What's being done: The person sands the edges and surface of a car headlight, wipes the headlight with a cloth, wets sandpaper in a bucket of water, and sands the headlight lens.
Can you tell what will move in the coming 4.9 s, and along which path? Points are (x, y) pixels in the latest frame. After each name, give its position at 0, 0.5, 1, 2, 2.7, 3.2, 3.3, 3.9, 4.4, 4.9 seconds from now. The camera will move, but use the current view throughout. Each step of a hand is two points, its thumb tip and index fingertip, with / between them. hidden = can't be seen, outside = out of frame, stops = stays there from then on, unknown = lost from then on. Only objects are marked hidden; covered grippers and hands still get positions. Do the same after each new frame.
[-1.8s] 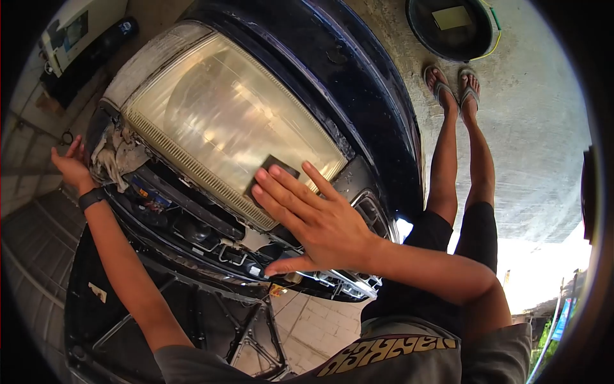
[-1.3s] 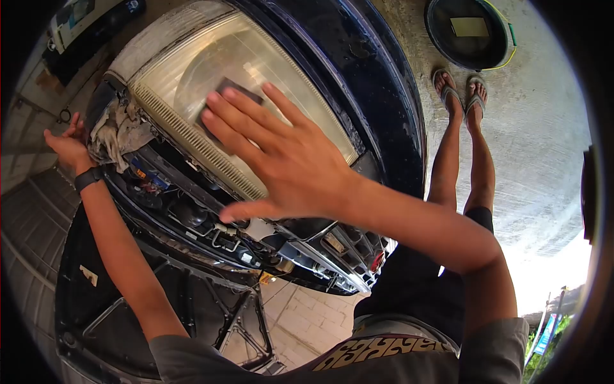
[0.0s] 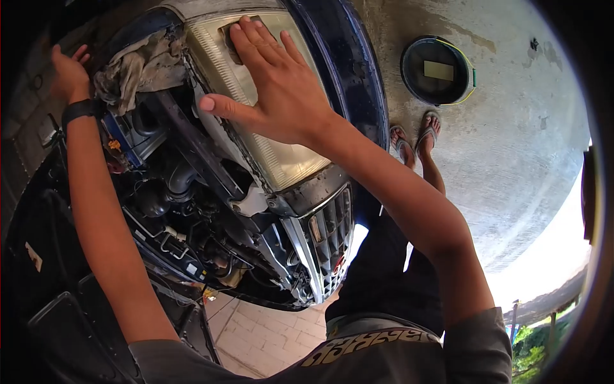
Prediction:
small dark square of sandpaper: (240, 38) (233, 73) (254, 125) (269, 155) (198, 51) (277, 154) (290, 171) (245, 59) (252, 80) (259, 103)
left hand: (56, 54)/(62, 55) (49, 52)/(80, 50) (37, 72)/(70, 58) (64, 43)/(92, 45) (63, 43)/(89, 48) unknown
right hand: (215, 139)/(248, 41) (225, 143)/(241, 64) (251, 173)/(259, 103) (268, 165)/(254, 143) (211, 82)/(204, 59) unknown

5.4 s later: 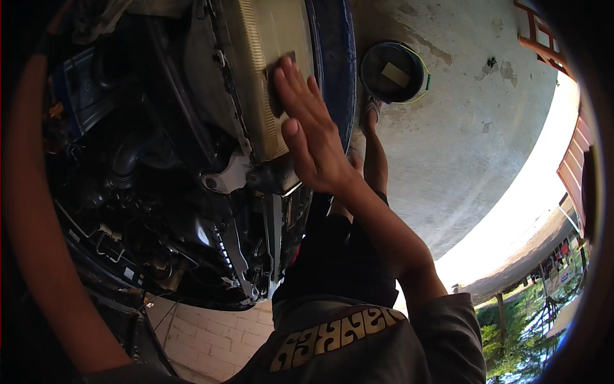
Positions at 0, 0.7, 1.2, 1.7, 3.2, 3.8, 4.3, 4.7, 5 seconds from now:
small dark square of sandpaper: (279, 81) hidden hidden hidden (291, 119) (286, 36) (282, 8) (288, 33) (293, 112)
right hand: (288, 103)/(283, 53) (281, 18)/outside (295, 102)/(287, 58) (283, 81)/(273, 57) (292, 146)/(285, 104) (297, 60)/(287, 32) (296, 32)/outside (290, 73)/(286, 43) (285, 122)/(286, 98)

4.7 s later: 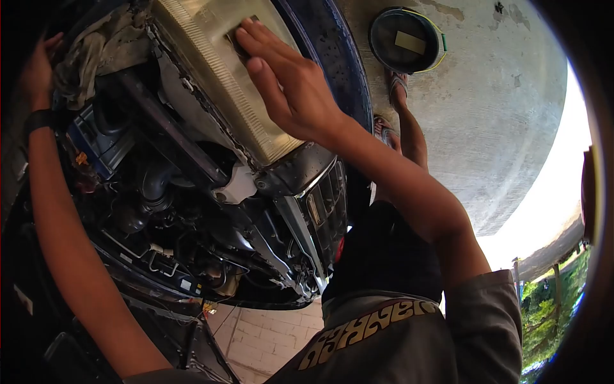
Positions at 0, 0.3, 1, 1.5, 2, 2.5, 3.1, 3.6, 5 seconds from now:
small dark square of sandpaper: (242, 36) (278, 111) outside (241, 31) (284, 94) (279, 106) outside (213, 4) (256, 38)
right hand: (258, 74)/(248, 46) (273, 123)/(267, 99) (224, 26)/(220, 15) (243, 58)/(238, 46) (273, 103)/(268, 82) (271, 114)/(264, 93) (220, 12)/outside (234, 43)/(223, 23) (251, 56)/(246, 38)

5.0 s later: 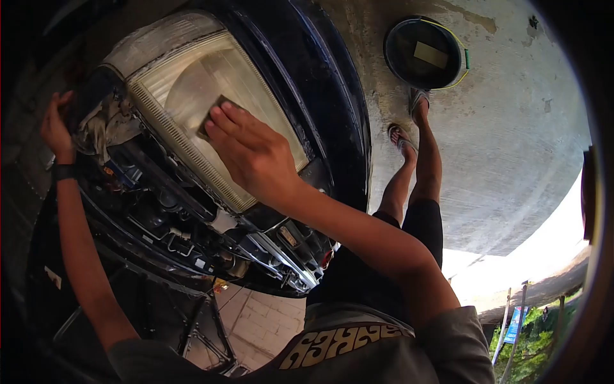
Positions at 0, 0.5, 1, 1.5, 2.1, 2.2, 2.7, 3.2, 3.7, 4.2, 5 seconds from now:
small dark square of sandpaper: (218, 118) (261, 175) (258, 172) (234, 136) (178, 68) (239, 142) (254, 175) (252, 173) (229, 166) (199, 121) (197, 145)
right hand: (215, 137)/(208, 122) (248, 186)/(242, 171) (244, 179)/(237, 163) (231, 156)/(223, 140) (192, 107)/(186, 91) (232, 158)/(224, 142) (244, 178)/(236, 167) (246, 180)/(240, 166) (215, 188)/(217, 137) (195, 161)/(203, 106) (201, 175)/(194, 129)

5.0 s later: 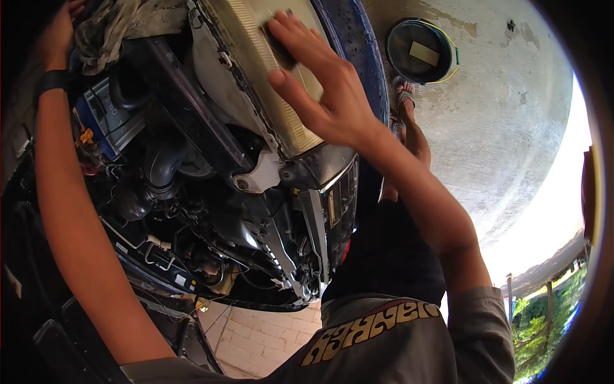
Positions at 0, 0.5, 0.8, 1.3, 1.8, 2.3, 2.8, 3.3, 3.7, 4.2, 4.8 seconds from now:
small dark square of sandpaper: (279, 38) outside (327, 106) (317, 63) outside outside (294, 8) (325, 104) (312, 94) (320, 91) outside
right hand: (274, 76)/(275, 25) (282, 32)/(266, 3) (314, 134)/(303, 81) (296, 136)/(297, 53) (271, 98)/(281, 11) (253, 53)/outside (259, 95)/(278, 13) (311, 150)/(309, 83) (309, 123)/(302, 67) (318, 105)/(309, 60) (284, 12)/outside

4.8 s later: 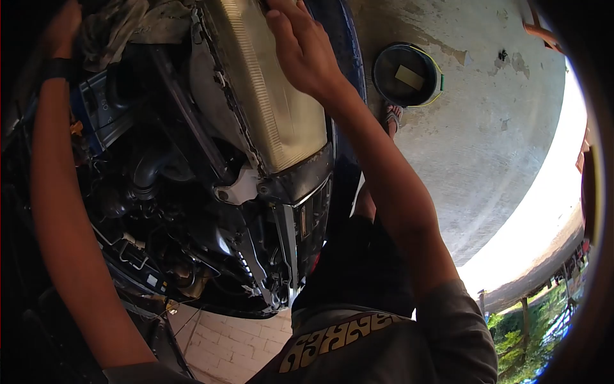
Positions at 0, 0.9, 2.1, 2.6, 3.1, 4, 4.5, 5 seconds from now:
small dark square of sandpaper: (266, 7) hidden (285, 88) outside (262, 5) (289, 70) (307, 131) (294, 63)
right hand: (281, 38)/(273, 7) (271, 28)/(267, 3) (270, 143)/(291, 67) (242, 53)/outside (246, 46)/outside (291, 98)/(288, 70) (306, 147)/(299, 125) (293, 91)/(289, 58)

